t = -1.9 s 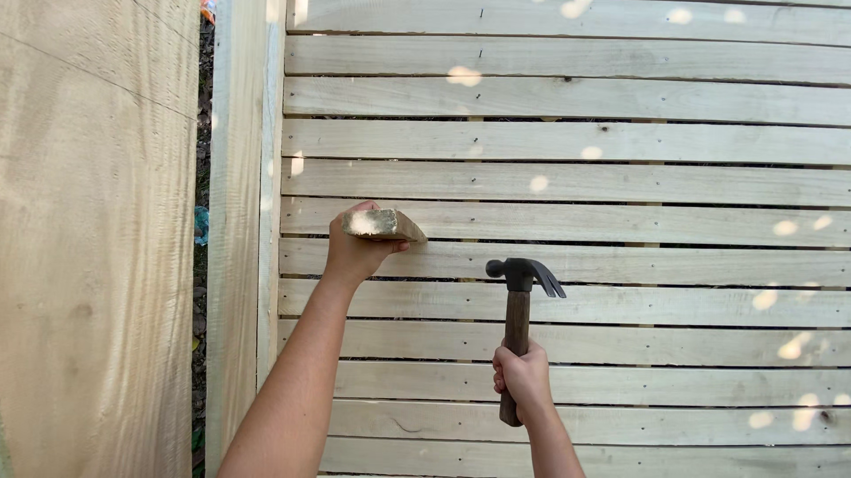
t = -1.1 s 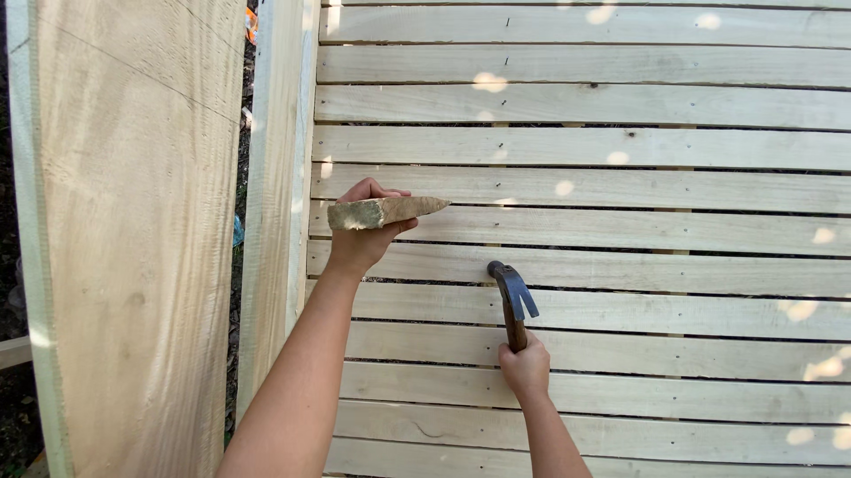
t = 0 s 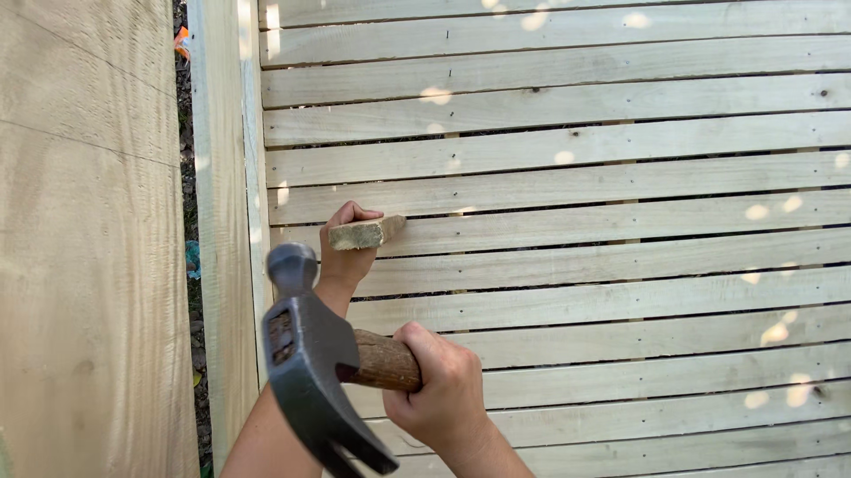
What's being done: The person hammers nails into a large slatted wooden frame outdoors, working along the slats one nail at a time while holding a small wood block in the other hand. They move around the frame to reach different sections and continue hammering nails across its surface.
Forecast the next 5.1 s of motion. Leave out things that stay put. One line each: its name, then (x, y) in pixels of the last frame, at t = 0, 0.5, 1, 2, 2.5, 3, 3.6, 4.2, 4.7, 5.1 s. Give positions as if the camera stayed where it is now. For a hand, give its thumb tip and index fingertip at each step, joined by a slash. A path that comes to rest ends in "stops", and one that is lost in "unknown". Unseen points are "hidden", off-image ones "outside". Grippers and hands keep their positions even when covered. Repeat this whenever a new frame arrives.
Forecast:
claw hammer with brown wooden handle: (356, 358) (461, 309) (483, 324) (477, 261) (479, 262) (488, 260) (483, 267) (478, 274) (465, 264) (379, 253)
small wood block: (370, 232) (363, 236) (368, 231) (374, 216) (373, 213) (369, 207) (335, 115) (341, 171) (348, 182) (370, 184)
left hand: (377, 227)/(374, 224) (377, 227)/(369, 227) (380, 221)/(374, 221) (391, 217)/(377, 214) (394, 216)/(373, 211) (392, 211)/(368, 210) (380, 151)/(350, 108) (378, 182)/(352, 165) (376, 176)/(355, 172) (382, 171)/(369, 165)
right hand: (396, 361)/(401, 348) (454, 339)/(456, 330) (477, 355)/(479, 346) (473, 287)/(477, 277) (470, 286)/(473, 284) (485, 294)/(487, 296) (475, 293)/(478, 295) (472, 300)/(476, 299) (461, 297)/(463, 286) (393, 287)/(398, 280)

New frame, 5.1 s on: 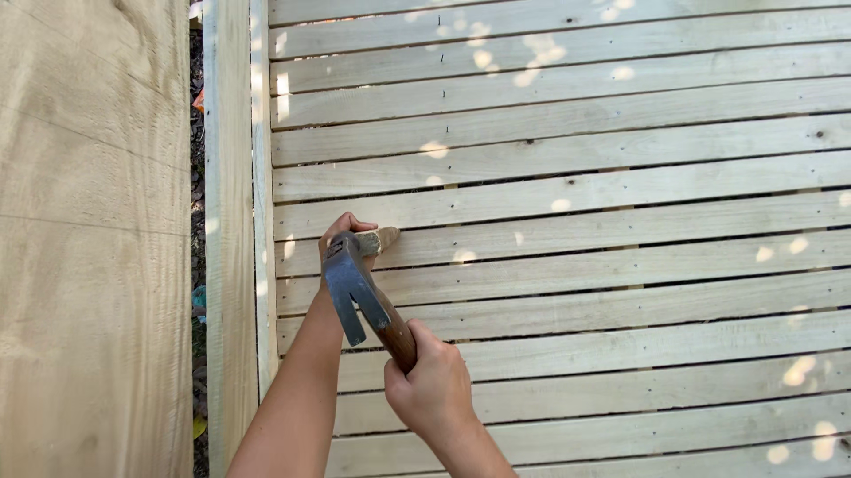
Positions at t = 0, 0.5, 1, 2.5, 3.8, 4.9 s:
claw hammer with brown wooden handle: (380, 316) (372, 339) (500, 292) (479, 276) outside outside
small wood block: (374, 242) (367, 240) (372, 234) (374, 237) (355, 439) outside
left hand: (385, 229)/(372, 224) (387, 234)/(374, 231) (388, 229)/(374, 227) (381, 224)/(370, 228) (393, 420)/(365, 421) outside
right hand: (394, 350)/(399, 343) (391, 360)/(402, 352) (481, 327)/(488, 331) (467, 300)/(474, 303) outside outside

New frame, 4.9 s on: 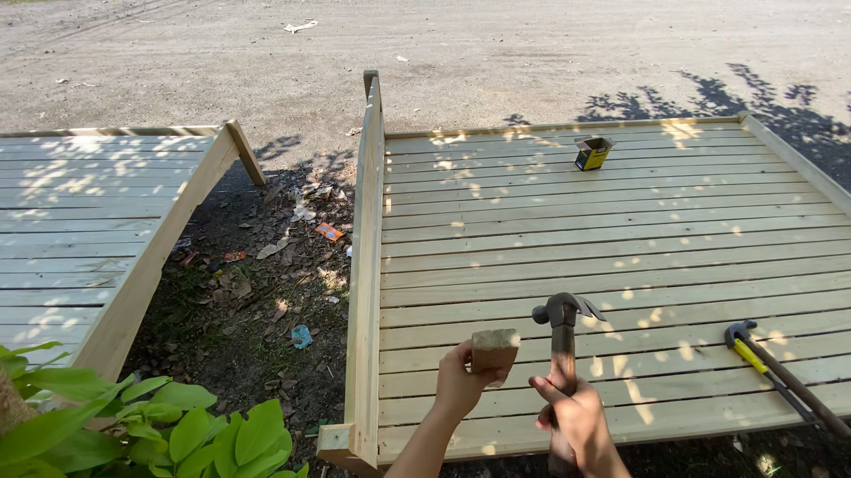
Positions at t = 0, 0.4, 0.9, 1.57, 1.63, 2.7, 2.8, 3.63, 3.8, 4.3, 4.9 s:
claw hammer with brown wooden handle: (562, 372) (611, 372) (736, 418) outside outside outside outside outside hidden hidden hidden
small wood block: (495, 353) (580, 359) (693, 377) outside outside outside outside outside hidden outside hidden
left hand: (502, 372)/(495, 352) (584, 378)/(572, 355) (704, 398)/(694, 375) outside outside outside outside unknown
right hand: (536, 382)/(541, 388) (589, 389)/(592, 394) (713, 432)/(710, 424) outside outside outside outside outside outside outside unknown

